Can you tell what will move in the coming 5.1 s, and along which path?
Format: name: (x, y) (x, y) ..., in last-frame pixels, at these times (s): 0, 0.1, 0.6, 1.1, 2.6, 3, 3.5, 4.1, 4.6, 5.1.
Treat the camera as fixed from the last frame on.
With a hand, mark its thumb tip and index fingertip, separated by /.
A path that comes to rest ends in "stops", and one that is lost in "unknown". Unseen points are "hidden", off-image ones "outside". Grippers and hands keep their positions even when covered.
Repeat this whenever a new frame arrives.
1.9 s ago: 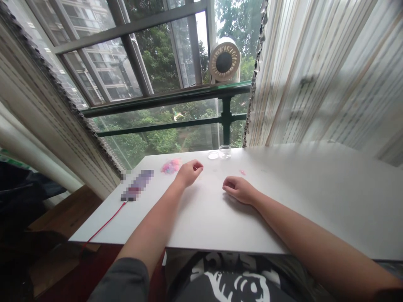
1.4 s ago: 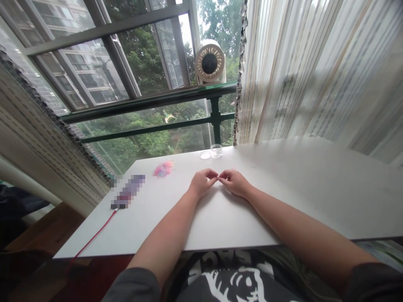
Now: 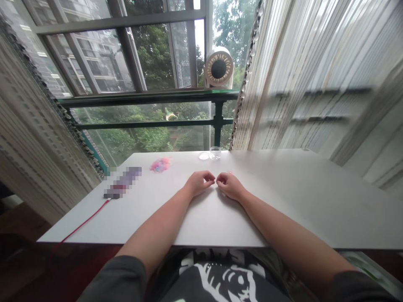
small purple rubber band: (215, 180) (216, 180) (216, 181) (208, 173) stops
small purple rubber band: hidden hidden hidden hidden hidden (152, 173) (169, 172) (214, 174) (214, 180) (213, 180)
left hand: (214, 182)/(215, 181) (214, 183)/(215, 181) (210, 180)/(211, 176) (190, 170)/(189, 168) (153, 175)/(152, 173) (153, 175)/(152, 174) (167, 172)/(168, 170) (213, 176)/(214, 173) (211, 182)/(212, 179) (212, 183)/(213, 180)
right hand: (218, 182)/(217, 184) (219, 183)/(217, 184) (219, 182)/(218, 184) (211, 173)/(209, 174) (213, 179)/(212, 180) (213, 179)/(212, 180) (212, 181)/(211, 183) (216, 180)/(215, 176) (216, 182)/(215, 182) (216, 183)/(215, 184)

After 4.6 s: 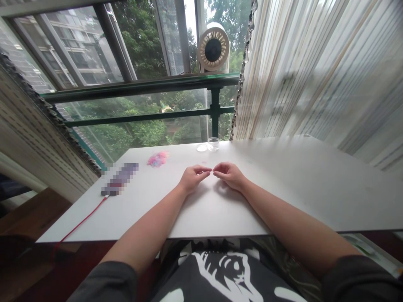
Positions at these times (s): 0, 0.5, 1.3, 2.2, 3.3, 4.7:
small purple rubber band: (212, 171) (212, 172) (205, 163) (205, 164) (207, 165) hidden
left hand: (210, 173)/(211, 170) (210, 174)/(212, 171) (181, 160)/(183, 160) (189, 169)/(188, 168) (183, 165)/(183, 165) (168, 171)/(162, 168)
right hand: (215, 174)/(214, 173) (215, 175)/(214, 176) (207, 162)/(206, 163) (205, 162)/(205, 163) (210, 160)/(207, 161) (212, 172)/(215, 175)

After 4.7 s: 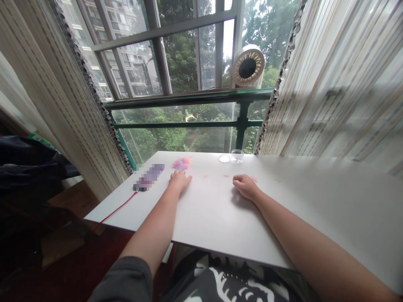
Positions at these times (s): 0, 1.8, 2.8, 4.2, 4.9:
small pink rubber band: hidden hidden (183, 165) (220, 183) (222, 183)
right hand: (236, 184)/(239, 187) (236, 185)/(238, 187) (236, 184)/(238, 187) (223, 189)/(222, 185) (225, 187)/(224, 187)

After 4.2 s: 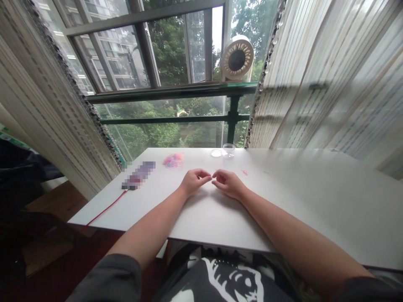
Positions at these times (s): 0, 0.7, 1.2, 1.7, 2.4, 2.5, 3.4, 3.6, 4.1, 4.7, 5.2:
small pink rubber band: (212, 178) (213, 178) (213, 178) (212, 178) (212, 182) (213, 182) (224, 175) (224, 175) (222, 175) (253, 173) (246, 172)
right hand: (215, 183)/(214, 180) (216, 181)/(215, 182) (217, 180)/(216, 180) (217, 181)/(215, 180) (216, 183)/(216, 183) (216, 183)/(216, 184) (227, 175)/(226, 173) (227, 175)/(226, 174) (225, 174)/(224, 176) (254, 171)/(253, 173) (248, 170)/(248, 173)

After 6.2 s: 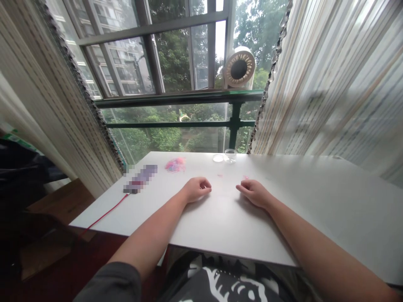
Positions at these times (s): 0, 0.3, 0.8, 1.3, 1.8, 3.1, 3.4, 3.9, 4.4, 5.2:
left hand: (210, 189)/(210, 189) (197, 181)/(195, 178) (194, 181)/(187, 173) (193, 181)/(189, 175) (193, 180)/(189, 174) (220, 193)/(224, 191) (220, 191)/(223, 188) (221, 192)/(223, 192) (220, 191)/(222, 191) (219, 174)/(219, 175)
right hand: (236, 187)/(248, 194) (236, 187)/(247, 194) (236, 186)/(247, 194) (237, 186)/(247, 193) (237, 187)/(247, 194) (231, 190)/(231, 191) (229, 191)/(228, 192) (227, 193)/(226, 195) (227, 192)/(226, 193) (233, 190)/(232, 191)

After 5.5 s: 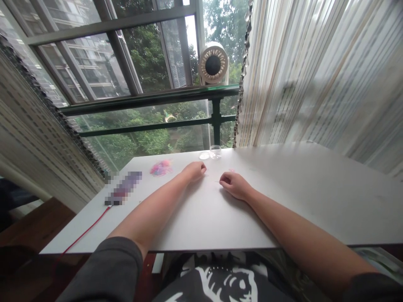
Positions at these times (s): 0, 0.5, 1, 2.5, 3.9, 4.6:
small pale pink rubber band: (217, 182) (218, 182) (219, 182) (210, 175) stops
left hand: (206, 171)/(205, 171) (206, 173)/(206, 173) (206, 176)/(206, 175) (178, 172)/(180, 171) (206, 175)/(206, 175) (202, 175)/(203, 174)
right hand: (222, 183)/(222, 185) (222, 183)/(222, 184) (223, 182)/(222, 184) (212, 175)/(210, 173) (211, 174)/(210, 176) (210, 177)/(208, 173)

